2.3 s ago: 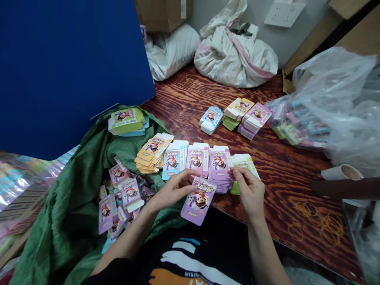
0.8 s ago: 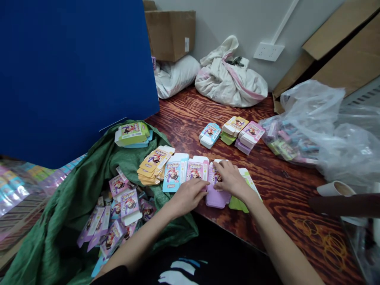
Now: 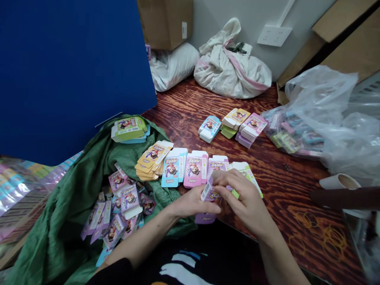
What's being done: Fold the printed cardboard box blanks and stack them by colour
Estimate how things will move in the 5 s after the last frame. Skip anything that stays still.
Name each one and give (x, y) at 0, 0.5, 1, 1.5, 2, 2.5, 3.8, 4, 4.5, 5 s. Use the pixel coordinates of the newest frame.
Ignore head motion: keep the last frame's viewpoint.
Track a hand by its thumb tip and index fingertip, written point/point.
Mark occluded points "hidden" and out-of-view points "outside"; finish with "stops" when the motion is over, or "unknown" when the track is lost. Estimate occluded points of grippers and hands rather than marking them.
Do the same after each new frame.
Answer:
purple printed box: (208, 201) (210, 203) (209, 201) (212, 208) (209, 212) (205, 219) (106, 245) stops
purple printed box: (218, 167) (218, 167) (218, 167) (218, 167) (218, 167) (218, 167) (204, 198) (209, 200) (208, 198) (205, 207)
left hand: (224, 211)/(223, 201) (214, 204)/(220, 204) (205, 199)/(209, 179) (208, 204)/(210, 183) (207, 208)/(210, 184) (207, 212)/(215, 200) (214, 206)/(218, 201) (216, 202)/(219, 202) (206, 196)/(209, 178) (206, 202)/(203, 181)
right hand: (216, 184)/(217, 193) (221, 187)/(213, 187) (223, 189)/(220, 188) (223, 192)/(222, 195) (220, 196)/(218, 198) (215, 207)/(210, 204) (230, 186)/(219, 186) (222, 191)/(214, 188) (223, 186)/(219, 188) (216, 189)/(218, 192)

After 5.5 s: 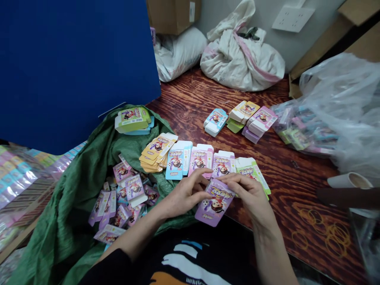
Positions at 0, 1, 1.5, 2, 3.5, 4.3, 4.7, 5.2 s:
purple printed box: (215, 203) (142, 199) (114, 198) stops
purple printed box: (223, 165) (222, 171) (216, 203) (215, 199) (217, 197) (195, 204) (109, 225) (109, 225)
pink printed box: (201, 160) (201, 160) (201, 160) (201, 160) (201, 160) (201, 160) (198, 163) (200, 168)
left hand: (213, 196)/(213, 172) (139, 182)/(141, 165) (228, 215)/(230, 195) (210, 181)/(223, 188) (213, 194)/(212, 173) (197, 198)/(204, 190) (121, 185)/(119, 168) (196, 190)/(195, 155)
right hand: (224, 182)/(221, 184) (223, 172)/(221, 158) (222, 189)/(226, 196) (221, 184)/(214, 183) (222, 182)/(223, 184) (210, 194)/(203, 195) (203, 168)/(199, 151) (211, 162)/(208, 162)

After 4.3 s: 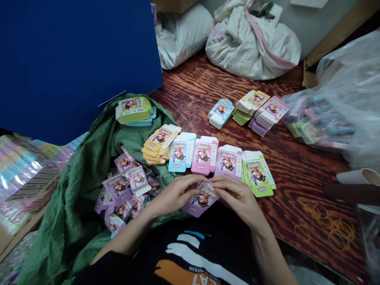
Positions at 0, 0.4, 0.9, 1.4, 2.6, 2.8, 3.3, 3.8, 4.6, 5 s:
purple printed box: (201, 199) (118, 216) stops
pink printed box: (204, 154) (203, 156) (207, 161) (207, 179) (209, 183) (210, 186) (211, 190) (207, 192) (130, 177) (130, 177)
left hand: (201, 191)/(209, 183) (124, 176)/(121, 159) (201, 183)/(200, 148) (215, 184)/(212, 181) (208, 179)/(207, 157) (209, 182)/(210, 159) (209, 184)/(210, 158) (210, 185)/(217, 172) (172, 174)/(176, 158) (201, 170)/(208, 159)
right hand: (214, 188)/(208, 188) (207, 161)/(204, 143) (217, 155)/(214, 154) (222, 168)/(213, 165) (218, 167)/(221, 169) (217, 169)/(221, 168) (221, 171)/(219, 172) (221, 179)/(213, 176) (258, 167)/(252, 164) (239, 162)/(233, 158)

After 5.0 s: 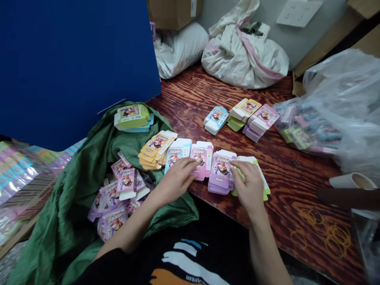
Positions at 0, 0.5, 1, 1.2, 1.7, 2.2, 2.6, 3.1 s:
left hand: (196, 175)/(202, 164) (198, 176)/(204, 170) (200, 178)/(204, 170) (199, 180)/(203, 172) (197, 182)/(203, 172) (197, 182)/(203, 170) (197, 183)/(203, 171) (192, 167)/(192, 152)
right hand: (232, 166)/(227, 163) (205, 160)/(202, 147) (244, 174)/(249, 164) (231, 161)/(234, 153) (245, 167)/(246, 162) (203, 158)/(198, 148) (204, 157)/(199, 151) (215, 147)/(217, 149)

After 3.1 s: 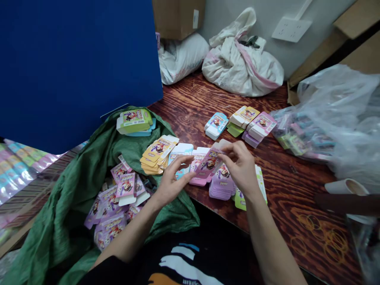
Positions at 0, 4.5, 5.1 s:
pink printed box: (210, 162) (192, 180) (185, 171)
clear plastic bag of boxes: (328, 119) (328, 144) (324, 147)
left hand: (196, 174)/(196, 159) (212, 178)/(206, 172) (211, 151)/(211, 137)
right hand: (218, 154)/(220, 156) (285, 148)/(289, 148) (321, 136)/(331, 134)

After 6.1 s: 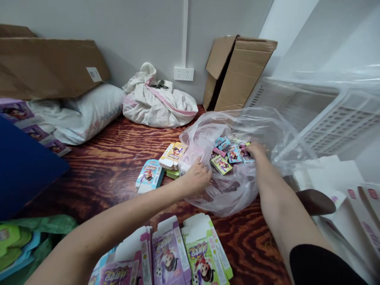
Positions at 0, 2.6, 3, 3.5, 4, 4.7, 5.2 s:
green printed box: hidden (199, 163) (192, 167) (188, 173) (189, 173) (185, 177) (181, 181)
left hand: (212, 185)/(207, 177) (202, 162)/(198, 164) (194, 167)/(192, 165) (189, 167)/(189, 169) (191, 169)/(190, 170) (190, 172)/(187, 175) (185, 180)/(183, 175)
right hand: (240, 140)/(244, 139) (234, 129)/(236, 130) (217, 161)/(219, 161) (215, 167)/(216, 162) (217, 166)/(217, 160) (218, 176)/(214, 164) (229, 170)/(223, 156)

